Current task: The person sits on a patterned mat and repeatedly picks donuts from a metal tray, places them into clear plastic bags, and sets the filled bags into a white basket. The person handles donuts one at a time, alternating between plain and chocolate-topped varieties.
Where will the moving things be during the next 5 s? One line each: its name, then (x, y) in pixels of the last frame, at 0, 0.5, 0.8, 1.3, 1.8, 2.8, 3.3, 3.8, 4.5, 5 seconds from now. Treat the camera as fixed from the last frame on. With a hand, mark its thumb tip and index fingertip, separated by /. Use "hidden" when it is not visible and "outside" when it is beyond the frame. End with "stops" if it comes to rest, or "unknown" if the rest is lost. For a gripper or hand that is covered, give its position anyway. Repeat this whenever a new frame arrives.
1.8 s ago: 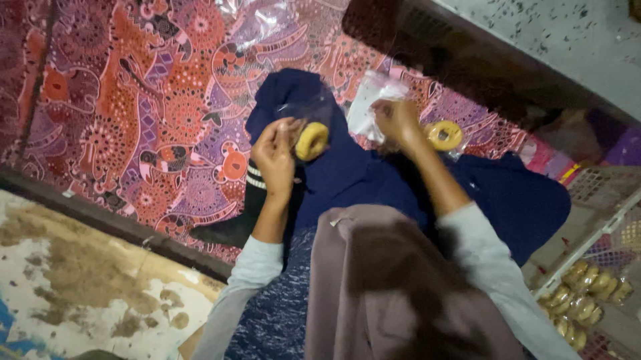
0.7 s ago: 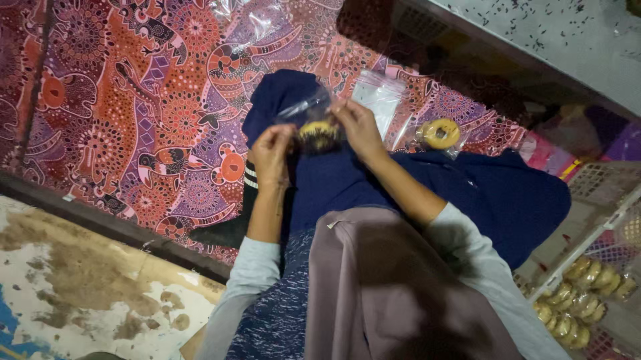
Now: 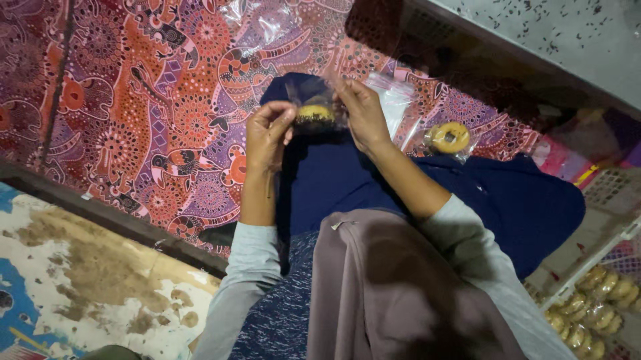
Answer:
bagged chocolate-topped donut: (316, 116) (301, 151) (310, 144) (453, 124) (466, 113) hidden hidden hidden hidden hidden
bagged yellow donut: (450, 138) (450, 138) (450, 138) (459, 130) (480, 128) hidden hidden hidden hidden hidden
clear plastic bag: hidden hidden hidden hidden hidden (444, 114) (474, 122) (434, 121) (453, 125) (445, 127)
left hand: (291, 114)/(291, 111) (281, 158)/(282, 159) (297, 161)/(295, 166) (434, 107)/(423, 103) (453, 104)/(448, 106) (462, 93)/(453, 83) (474, 105)/(476, 90) (435, 87)/(434, 78) (452, 105)/(455, 95) (441, 97)/(440, 95)
right hand: (340, 88)/(335, 99) (327, 136)/(330, 139) (375, 111)/(396, 84) (470, 123)/(476, 118) (473, 109)/(477, 99) (626, 223)/(621, 224) (481, 120)/(480, 106) (446, 123)/(444, 117) (472, 101)/(471, 94) (461, 120)/(457, 112)

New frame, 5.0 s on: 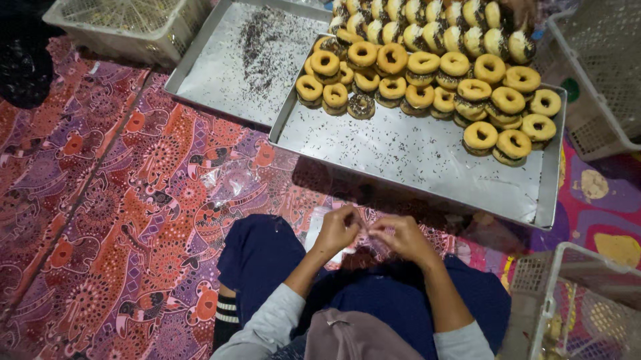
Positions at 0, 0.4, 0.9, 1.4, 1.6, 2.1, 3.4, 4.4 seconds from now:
chocolate sprinkle donut: (361, 106) (361, 106) (361, 106) (344, 110) (318, 152) (319, 159) (265, 276) (284, 265)
clear plastic bag: (365, 240) (374, 191) (310, 175) (296, 166) (313, 165) (320, 172) (272, 262) (288, 261)
left hand: (357, 219)/(357, 218) (373, 216)/(375, 207) (307, 161)/(302, 157) (290, 156)/(289, 154) (291, 152)/(294, 142) (345, 195)/(302, 174) (260, 261)/(262, 255) (250, 258)/(272, 254)
right hand: (372, 233)/(368, 228) (371, 210)/(368, 185) (376, 133)/(376, 137) (350, 136)/(368, 119) (327, 188)/(339, 162) (325, 179)/(339, 148) (274, 261)/(271, 256) (302, 248)/(291, 245)

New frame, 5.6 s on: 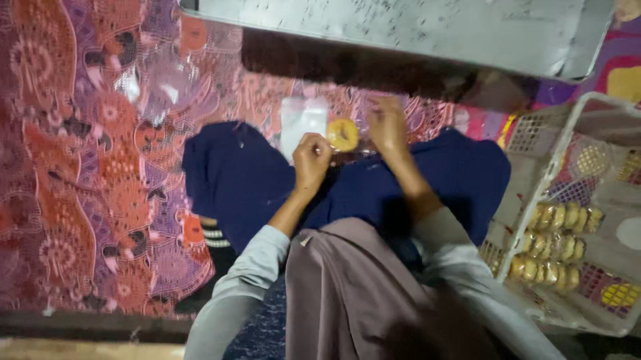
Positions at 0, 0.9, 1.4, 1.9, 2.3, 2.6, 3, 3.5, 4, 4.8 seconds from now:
chocolate sprinkle donut: (343, 135) (357, 130) stops
chocolate-topped yellow donut: hidden hidden outside outside outside outside outside outside outside (179, 11)
clear plastic bag: (343, 135) (357, 131) stops
clear plastic bag: hidden (318, 48) (310, 82) (310, 82) (320, 101) (323, 105) (313, 118) (289, 65) (219, 30) (240, 59)
left hand: (324, 143)/(323, 145) (314, 27)/(311, 20) (299, 76)/(299, 65) (321, 88)/(278, 44) (313, 81)/(314, 74) (304, 97)/(305, 87) (304, 105)/(302, 100) (314, 93)/(275, 63) (175, 17)/(192, 9) (215, 73)/(215, 44)
right hand: (369, 115)/(368, 102) (331, 48)/(325, 27) (316, 69)/(313, 58) (315, 60)/(320, 56) (322, 72)/(319, 44) (333, 78)/(332, 71) (319, 112)/(316, 105) (301, 84)/(296, 32) outside (263, 65)/(272, 0)

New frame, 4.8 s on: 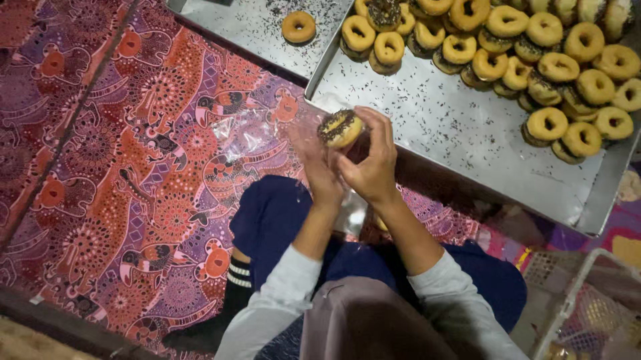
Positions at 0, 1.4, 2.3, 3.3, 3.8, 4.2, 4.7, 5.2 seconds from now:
chocolate-topped yellow donut: (340, 129) (284, 284) (277, 225) (292, 254) (306, 230) (393, 220) stops
clear plastic bag: (312, 138) (294, 259) (283, 214) (294, 241) (306, 228) (393, 220) stops
clear plastic bag: hidden hidden hidden hidden hidden hidden (358, 201) (364, 181)
left hand: (293, 145)/(294, 122) (283, 237)/(289, 230) (294, 226)/(291, 214) (273, 230)/(280, 231) (289, 244)/(289, 245) (352, 179)/(352, 171) (358, 200)/(356, 194) (351, 186)/(348, 184)
right hand: (333, 150)/(358, 112) (295, 219)/(286, 202) (307, 226)/(305, 207) (313, 214)/(304, 223) (330, 224)/(332, 216) (406, 206)/(414, 198) (362, 195)/(361, 192) (360, 197)/(354, 183)

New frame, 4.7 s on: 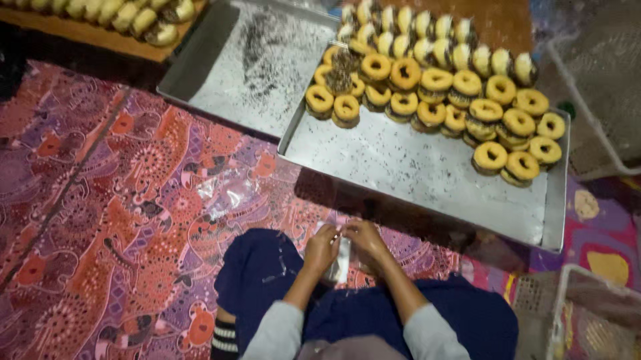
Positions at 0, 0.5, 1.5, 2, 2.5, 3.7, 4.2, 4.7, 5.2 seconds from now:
chocolate sprinkle donut: (342, 72) (342, 72) (342, 72) (342, 72) (291, 157) (268, 283) (269, 298) (275, 276) (283, 290)
clear plastic bag: (339, 238) (341, 216) (274, 184) (283, 156) (288, 163) (279, 272) (278, 290) (282, 266) (287, 280)
left hand: (338, 237)/(335, 230) (329, 222)/(327, 220) (277, 191)/(266, 170) (258, 143)/(268, 141) (258, 154)/(270, 140) (254, 271)/(262, 269) (260, 271)/(265, 265) (260, 276)/(264, 266) (270, 280)/(273, 270)
right hand: (342, 233)/(341, 230) (339, 230)/(332, 218) (316, 150)/(322, 132) (335, 99)/(363, 75) (308, 185)/(315, 157) (298, 262)/(296, 254) (275, 284)/(266, 271) (299, 292)/(295, 256) (297, 268)/(287, 261)

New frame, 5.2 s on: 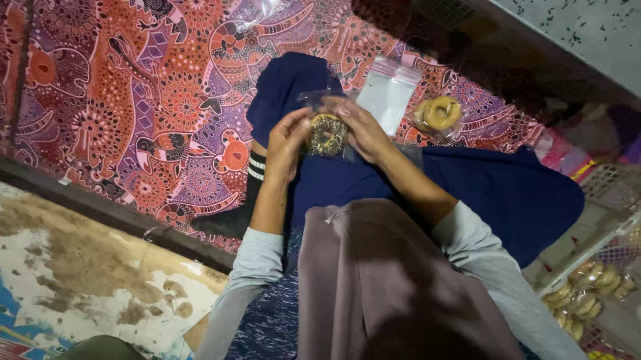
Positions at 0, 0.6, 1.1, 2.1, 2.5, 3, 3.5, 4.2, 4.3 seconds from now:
chocolate sprinkle donut: (433, 120) (433, 120) (433, 120) (433, 120) (433, 120) (433, 120) (444, 112) (521, 159) (614, 213)
chocolate-topped yellow donut: (443, 112) (443, 112) (443, 112) (443, 112) (443, 112) (443, 112) (447, 108) (522, 155) (620, 206)
chocolate sprinkle donut: (325, 135) (319, 136) (302, 132) (306, 119) (322, 136) (435, 138) (456, 103) (548, 156) outside
clear plastic bag: (431, 123) (431, 123) (431, 123) (431, 123) (431, 123) (431, 123) (445, 112) (522, 160) (615, 213)
clear plastic bag: (441, 115) (441, 115) (441, 115) (441, 115) (441, 115) (441, 115) (445, 109) (517, 155) (616, 205)
clear plastic bag: (325, 126) (321, 125) (308, 116) (300, 110) (321, 137) (425, 139) (446, 105) (522, 151) (623, 200)
left hand: (307, 124)/(309, 112) (312, 139)/(308, 116) (306, 137)/(300, 115) (271, 121)/(277, 127) (300, 153)/(299, 158) (401, 146)/(402, 138) (432, 98)/(419, 92) (481, 133)/(482, 130) (473, 97)/(464, 105)
right hand: (340, 113)/(328, 104) (356, 83)/(330, 82) (323, 78)/(305, 65) (330, 95)/(334, 107) (350, 145)/(354, 146) (441, 131)/(431, 140) (450, 105)/(456, 99) (514, 164)/(526, 142) (566, 190)/(582, 178)

